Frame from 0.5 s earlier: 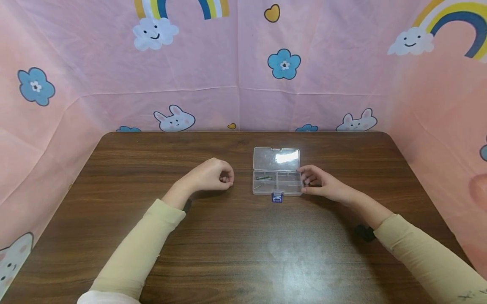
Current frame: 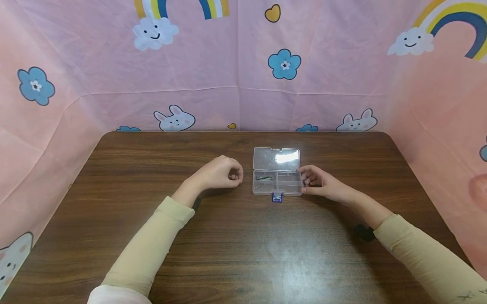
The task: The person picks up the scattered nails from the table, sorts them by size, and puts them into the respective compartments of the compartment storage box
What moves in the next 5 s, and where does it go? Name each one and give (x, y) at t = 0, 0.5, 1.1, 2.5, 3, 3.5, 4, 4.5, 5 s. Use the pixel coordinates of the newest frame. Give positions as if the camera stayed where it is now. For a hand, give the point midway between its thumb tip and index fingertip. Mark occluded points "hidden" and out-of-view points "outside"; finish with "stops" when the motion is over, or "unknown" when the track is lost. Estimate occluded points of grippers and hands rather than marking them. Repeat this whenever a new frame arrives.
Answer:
small metal nail: (240, 183) (252, 181) (263, 182) hidden hidden hidden hidden hidden hidden
left hand: (231, 180) (242, 179) (252, 181) (246, 177) (232, 179) (222, 180) (218, 181) (216, 184) (215, 184)

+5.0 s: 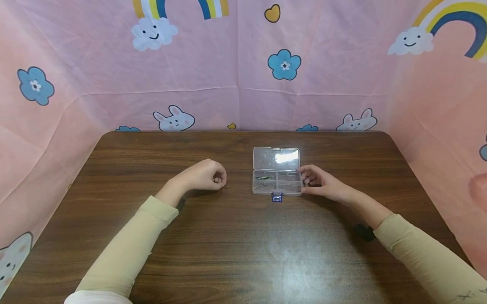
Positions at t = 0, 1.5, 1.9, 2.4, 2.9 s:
small metal nail: (226, 187) (257, 179) (262, 181) (262, 185) (262, 186)
left hand: (215, 184) (245, 179) (250, 181) stops

